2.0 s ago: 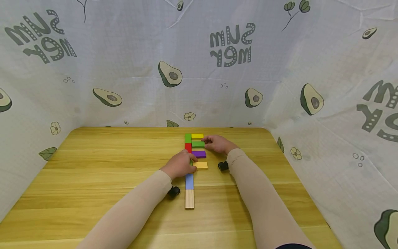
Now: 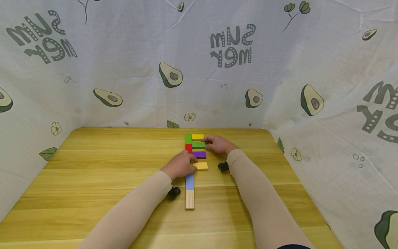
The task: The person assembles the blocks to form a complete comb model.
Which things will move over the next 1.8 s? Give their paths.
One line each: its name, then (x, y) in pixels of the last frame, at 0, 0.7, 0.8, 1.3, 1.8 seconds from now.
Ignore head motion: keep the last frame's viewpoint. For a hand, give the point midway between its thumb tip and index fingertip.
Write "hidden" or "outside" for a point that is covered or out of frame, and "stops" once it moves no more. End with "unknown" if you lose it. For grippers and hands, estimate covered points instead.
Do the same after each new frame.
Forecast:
left hand: (204, 168) (202, 163) (200, 161) (176, 154) (153, 153)
right hand: (211, 145) (210, 145) (210, 145) (211, 144) (223, 146)

